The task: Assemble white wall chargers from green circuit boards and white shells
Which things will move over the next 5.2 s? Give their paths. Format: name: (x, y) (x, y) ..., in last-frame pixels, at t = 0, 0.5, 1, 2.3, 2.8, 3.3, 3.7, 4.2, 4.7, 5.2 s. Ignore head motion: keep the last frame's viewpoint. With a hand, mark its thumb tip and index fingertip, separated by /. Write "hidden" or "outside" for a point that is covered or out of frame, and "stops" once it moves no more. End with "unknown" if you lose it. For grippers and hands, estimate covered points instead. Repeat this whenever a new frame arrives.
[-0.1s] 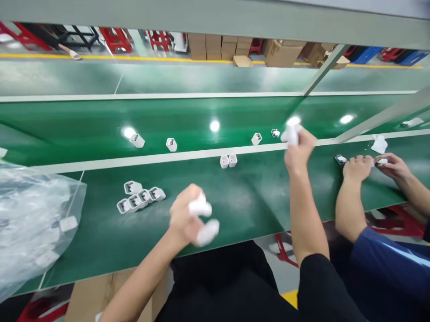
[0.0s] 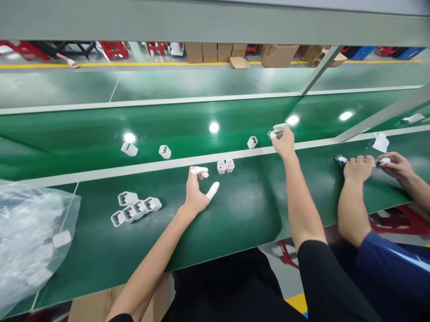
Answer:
white charger shell: (221, 166) (221, 167) (210, 160) (194, 155) (195, 155) (198, 155) (197, 152) (204, 152) (207, 152) (207, 154)
green circuit board: (271, 135) (263, 137) (258, 125) (201, 153) (201, 155) (201, 154) (198, 150) (203, 142) (208, 143) hidden
left hand: (215, 186)/(206, 174) (221, 176)/(219, 163) (215, 168)/(211, 157) (217, 158)/(207, 146) (218, 160)/(205, 142) (219, 161)/(207, 140) (218, 157)/(205, 142) (218, 171)/(210, 140) (216, 172)/(209, 137) (216, 174)/(211, 144)
right hand: (272, 134)/(272, 130) (257, 141)/(261, 131) (257, 123)/(256, 121) (205, 173)/(209, 141) (207, 173)/(206, 144) (206, 174)/(205, 142) (204, 174)/(201, 136) (217, 158)/(202, 133) (218, 159)/(207, 136) (217, 164)/(202, 144)

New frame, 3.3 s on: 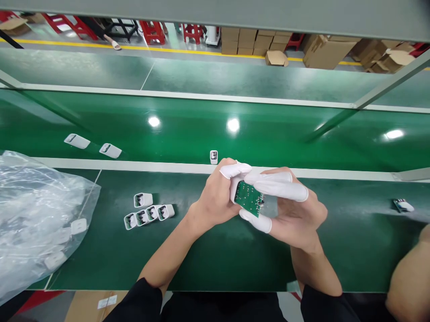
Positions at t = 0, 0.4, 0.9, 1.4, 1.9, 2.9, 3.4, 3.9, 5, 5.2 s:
white charger shell: (237, 189) (238, 184) (247, 184) (259, 191) (258, 193) (254, 176) (236, 182) (175, 199) (217, 184) (216, 155)
green circuit board: (249, 198) (241, 184) (248, 172) (257, 177) hidden hidden hidden hidden hidden hidden
left hand: (260, 197)/(253, 171) (264, 195)/(247, 169) (259, 213)/(253, 165) (253, 210)/(257, 168) (254, 213)/(257, 176) (247, 191)/(237, 167) (235, 191)/(232, 162) (230, 176)/(227, 168) (240, 170)/(235, 165) (229, 158)/(220, 148)
right hand: (242, 213)/(261, 185) (238, 209)/(256, 174) (255, 188)/(251, 162) (257, 191)/(260, 170) (254, 196)/(250, 179) (248, 187)/(249, 161) (263, 175)/(260, 168) (265, 230)/(263, 212) (240, 181)/(241, 178) (257, 162)/(259, 161)

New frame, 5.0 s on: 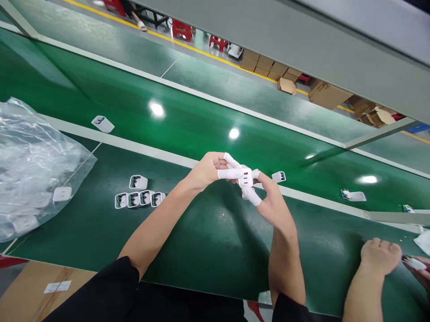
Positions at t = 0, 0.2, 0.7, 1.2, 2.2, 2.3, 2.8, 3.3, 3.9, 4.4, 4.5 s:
white charger shell: (245, 177) (236, 156) (219, 152) (201, 198) stops
white charger shell: (250, 193) (250, 193) (250, 193) (248, 198) (240, 200) (241, 201) (240, 200) (240, 201) (240, 198) (230, 183) (230, 184)
white charger shell: (357, 196) (357, 196) (357, 196) (357, 196) hidden hidden hidden (311, 177) (292, 174) (241, 195) (241, 197)
green circuit board: (345, 193) (345, 193) (345, 193) (345, 193) (345, 193) (345, 193) (315, 196) (328, 190) (312, 194) (257, 243) (262, 261)
left hand: (245, 175)/(239, 170) (233, 163)/(225, 151) (222, 160)/(216, 153) (235, 193)/(238, 184) (240, 198)/(237, 192) (240, 199)/(237, 193) (240, 200)/(236, 194) (241, 202)/(238, 197) (242, 198)/(238, 192) (232, 182)/(229, 176) (232, 182)/(232, 174)
right hand: (241, 185)/(241, 183) (259, 172)/(260, 172) (265, 180)/(271, 171) (243, 203)/(249, 196) (307, 182)/(310, 182) (305, 182)/(311, 183) (298, 179)/(303, 178) (311, 175)/(317, 170) (289, 173)/(293, 164) (243, 195)/(245, 185) (246, 193)/(248, 178)

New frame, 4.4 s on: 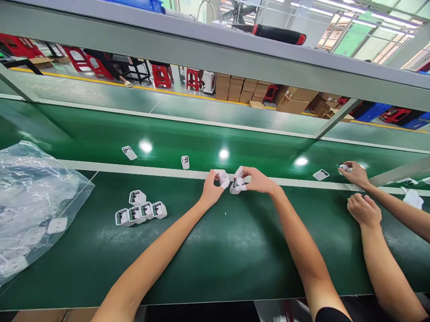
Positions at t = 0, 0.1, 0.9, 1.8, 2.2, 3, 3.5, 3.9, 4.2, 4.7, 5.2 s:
white charger shell: (223, 179) (223, 179) (229, 178) (231, 180) (227, 179) (229, 185) stops
green circuit board: (239, 181) (238, 176) (217, 181) (236, 181) (248, 174) (247, 193) (240, 193) stops
left hand: (226, 181)/(222, 177) (226, 181)/(224, 174) (236, 187)/(232, 167) (240, 194)/(237, 168) (236, 192)/(231, 170) (237, 197)/(236, 174) (238, 200)/(239, 174) stops
right hand: (237, 188)/(237, 180) (238, 184)/(238, 171) (235, 171)/(235, 166) (246, 191)/(257, 167) (246, 185)/(251, 159) (240, 212)/(257, 180) (237, 209)/(251, 184) (235, 208)/(250, 183) (234, 208)/(247, 182) (235, 203)/(243, 183) (233, 205)/(242, 182)

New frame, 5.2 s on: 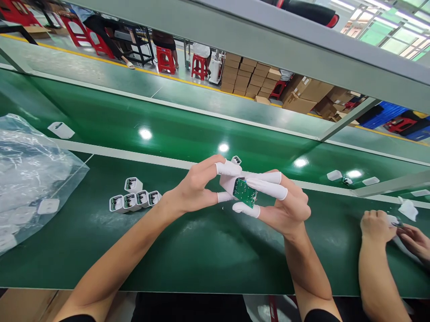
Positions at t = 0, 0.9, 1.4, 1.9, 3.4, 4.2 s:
white charger shell: (229, 183) (228, 184) (231, 175) hidden (265, 178) (253, 178)
green circuit board: (245, 192) (237, 178) hidden hidden hidden hidden
left hand: (239, 195)/(245, 173) (244, 201)/(237, 174) (242, 190)/(234, 168) (240, 192)/(228, 172) (246, 191)/(236, 172) (235, 182)/(233, 160)
right hand: (235, 203)/(249, 181) (234, 201)/(239, 176) (237, 191)/(244, 164) (248, 185)/(242, 164) (245, 171)/(241, 169) (231, 183)/(236, 168)

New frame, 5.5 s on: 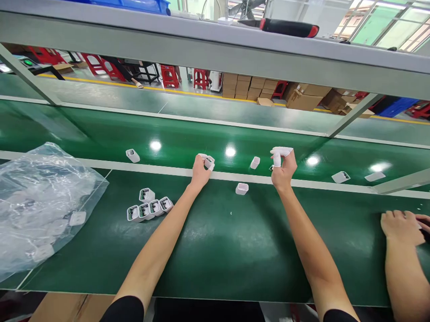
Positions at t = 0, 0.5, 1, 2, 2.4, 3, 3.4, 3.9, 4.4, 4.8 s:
white charger shell: (255, 163) (255, 163) (255, 163) (255, 163) (255, 163) (255, 163) (255, 163) (255, 163) (182, 154) (156, 158)
right hand: (277, 153)/(272, 154) (244, 168)/(240, 162) (238, 174)/(234, 175) (246, 172)/(243, 173) (237, 173)/(235, 178) (232, 184)/(231, 186) (233, 173)/(227, 171) (214, 158)/(215, 159) (171, 156)/(173, 149) (139, 151)/(143, 149)

